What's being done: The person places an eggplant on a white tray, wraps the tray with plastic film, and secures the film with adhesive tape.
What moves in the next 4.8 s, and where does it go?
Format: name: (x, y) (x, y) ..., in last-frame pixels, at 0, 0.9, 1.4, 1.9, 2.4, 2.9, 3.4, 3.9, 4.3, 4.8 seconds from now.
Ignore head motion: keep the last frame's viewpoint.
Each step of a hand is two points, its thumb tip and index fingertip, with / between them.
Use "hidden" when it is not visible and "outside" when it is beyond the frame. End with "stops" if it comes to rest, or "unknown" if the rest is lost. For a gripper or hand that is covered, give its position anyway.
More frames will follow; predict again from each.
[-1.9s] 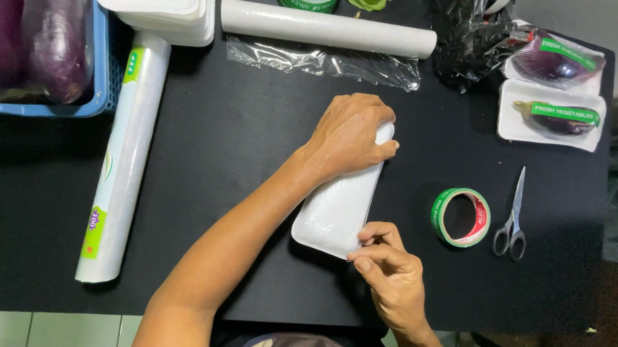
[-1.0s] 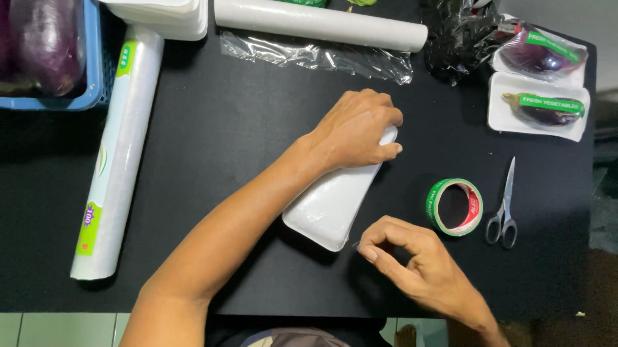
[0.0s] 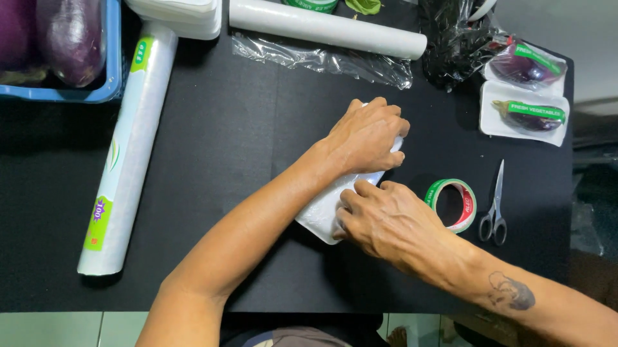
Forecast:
white foam tray with film-wrapped eggplant: (346, 185) (347, 182) (356, 164) (325, 159) (326, 162) (326, 162) (332, 164) (344, 157) (421, 137) (421, 137)
green printed tape roll: (450, 205) (450, 205) (450, 205) (450, 205) (450, 205) (450, 205) (450, 205) (449, 206) (463, 136) (463, 77)
left hand: (399, 153)/(403, 134) (399, 145)/(402, 126) (340, 131)/(337, 87) (284, 161)/(275, 111) (271, 139)/(276, 123) (288, 154)/(286, 132) (318, 185)/(272, 124) (292, 185)/(306, 117) (525, 209)/(575, 49) (545, 108)/outside
right hand: (344, 224)/(357, 219) (359, 188)/(380, 203) (359, 206)/(376, 183) (354, 193)/(373, 159) (377, 178)/(373, 177) (392, 164)/(383, 167) (386, 163)/(380, 167) (443, 214)/(468, 201) (526, 170)/(517, 158) (551, 111)/(528, 95)

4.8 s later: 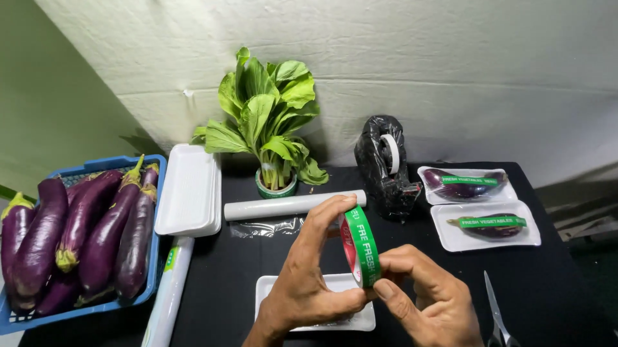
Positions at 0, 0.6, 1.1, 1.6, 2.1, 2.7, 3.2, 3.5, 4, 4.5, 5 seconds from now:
green printed tape roll: (358, 246) (343, 241) (339, 241) (342, 239) (340, 242) (337, 241) (336, 240) (336, 240) (334, 240) (334, 241) (335, 247)
left hand: (367, 286)/(354, 202) (352, 279)/(336, 203) (347, 276)/(332, 202) (348, 280)/(341, 208) (345, 271)/(344, 217) (340, 272)/(340, 217) (338, 270)/(338, 215) (340, 272)/(340, 217) (342, 272)/(336, 216) (336, 275)/(338, 219) (325, 278)/(343, 223)
right hand: (380, 283)/(368, 271) (347, 280)/(371, 253) (347, 277)/(358, 256) (342, 288)/(379, 246) (338, 284)/(360, 263) (333, 279)/(357, 257) (333, 282)/(358, 255) (334, 286)/(371, 255) (332, 280)/(350, 287) (330, 288)/(368, 245) (357, 272)/(359, 263)

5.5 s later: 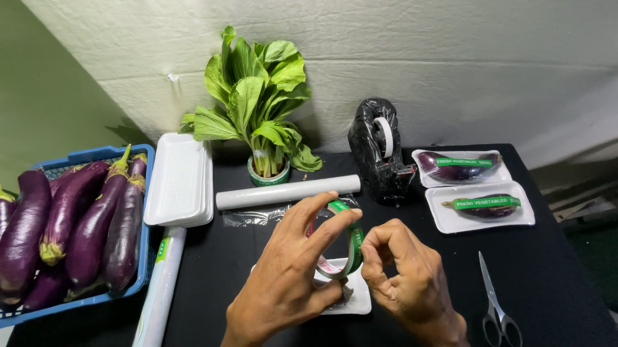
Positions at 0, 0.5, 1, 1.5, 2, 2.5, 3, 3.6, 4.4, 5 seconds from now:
green printed tape roll: (337, 239) (334, 271) (332, 262) (355, 282) (346, 305) (353, 323) (356, 327) (355, 331) outside outside
left hand: (335, 280)/(357, 215) (344, 318)/(351, 233) (349, 283)/(341, 240) (359, 314)/(363, 239) (360, 334)/(353, 276) outside/(357, 293) outside/(364, 294) outside/(356, 302) outside/(380, 327) outside/(337, 289)
right hand: (386, 260)/(374, 262) (373, 272)/(371, 272) (381, 254)/(385, 261) (378, 270)/(389, 263) (371, 275)/(402, 254) (393, 309)/(431, 292) (405, 320)/(445, 308) outside outside/(399, 341) (370, 340)/(357, 340)

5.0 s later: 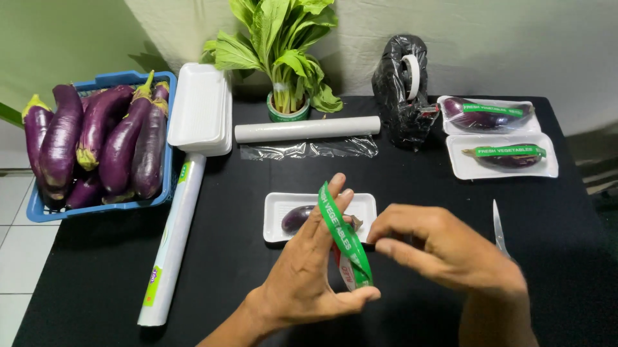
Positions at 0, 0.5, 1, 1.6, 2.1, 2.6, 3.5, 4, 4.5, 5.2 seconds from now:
green printed tape roll: (352, 264) (346, 267) (356, 271) (349, 266) (352, 268) (357, 268) (354, 270) (361, 285) (364, 293) (362, 285)
black-handled scissors: (501, 245) (501, 245) (501, 245) (501, 245) (501, 245) (501, 245) (470, 273) (427, 295) (434, 295) (462, 317)
left hand: (381, 296)/(351, 196) (364, 300)/(355, 191) (371, 306)/(366, 197) (366, 299)/(362, 192) (365, 295)/(358, 187) (370, 294)/(359, 179) (368, 293)/(372, 178) (371, 320)/(392, 196) (373, 324)/(399, 204) (371, 318)/(390, 201)
right hand: (378, 248)/(365, 248) (356, 304)/(350, 304) (363, 308)/(351, 307) (354, 300)/(349, 307) (360, 302)/(353, 305) (509, 266)/(524, 253) (476, 316)/(474, 276) (460, 342)/(424, 293) (466, 327)/(435, 299) outside/(461, 297)

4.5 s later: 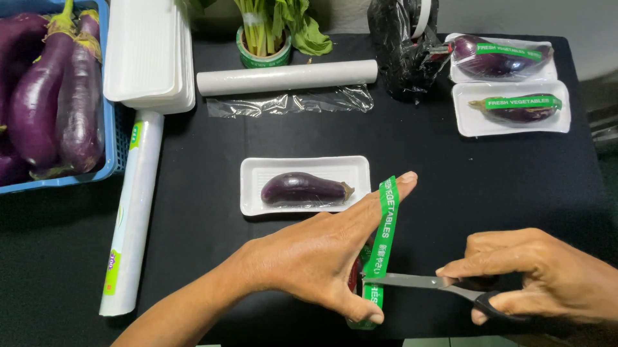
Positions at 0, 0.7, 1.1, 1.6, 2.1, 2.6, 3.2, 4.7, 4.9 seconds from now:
green printed tape roll: (363, 287) (360, 278) (380, 254) (453, 219) (446, 215) stops
black-handled scissors: (444, 283) (464, 294) (485, 229) stops
strip of green printed tape: hidden (377, 217) (359, 193) (334, 188) (338, 209) (371, 207) (405, 247) (306, 184) (306, 184)
left hand: (374, 322)/(408, 176) (372, 315)/(397, 172) (399, 285)/(364, 141) (397, 280)/(339, 145) (343, 298)/(345, 161) (393, 263)/(373, 193) (343, 211)/(407, 238) (259, 179)/(261, 190) (264, 182)/(262, 193)
right hand: (472, 309)/(437, 276) (506, 320)/(461, 269) (500, 271)/(504, 240) (441, 250)/(439, 236) (351, 242)/(351, 222) (396, 196)/(420, 229) (465, 242)/(466, 275) (342, 181)/(350, 193) (343, 182)/(352, 193)

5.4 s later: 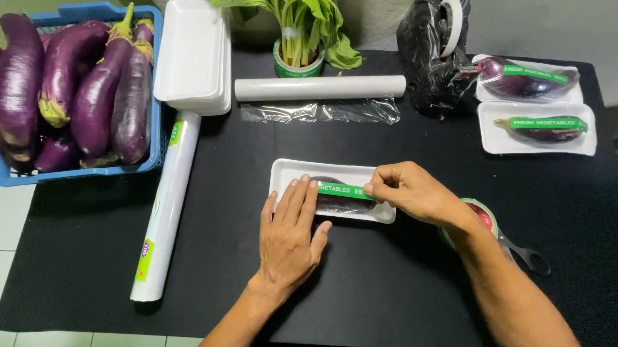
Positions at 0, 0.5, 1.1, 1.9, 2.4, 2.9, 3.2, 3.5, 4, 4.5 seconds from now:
white foam tray with film-wrapped eggplant: (331, 192) (331, 192) (331, 192) (331, 192) (331, 192) (331, 192) (333, 192) (345, 189) (582, 98) (555, 96)
strip of green printed tape: (334, 190) (337, 192) (336, 191) (336, 191) (331, 188) (334, 192) (335, 192) (344, 190) (593, 91) (565, 92)
left hand: (327, 221)/(314, 184) (345, 230)/(316, 185) (353, 245)/(346, 189) (344, 233)/(325, 179) (325, 239)/(322, 192) (307, 226)/(281, 181) (313, 225)/(299, 182) (318, 240)/(296, 186) (314, 229)/(304, 188) (313, 226)/(304, 187)
right hand: (365, 187)/(387, 201) (366, 193)/(386, 206) (372, 203)/(372, 187) (351, 229)/(353, 194) (335, 228)/(333, 193) (390, 209)/(401, 187) (397, 202)/(392, 197) (416, 189)/(404, 181) outside outside

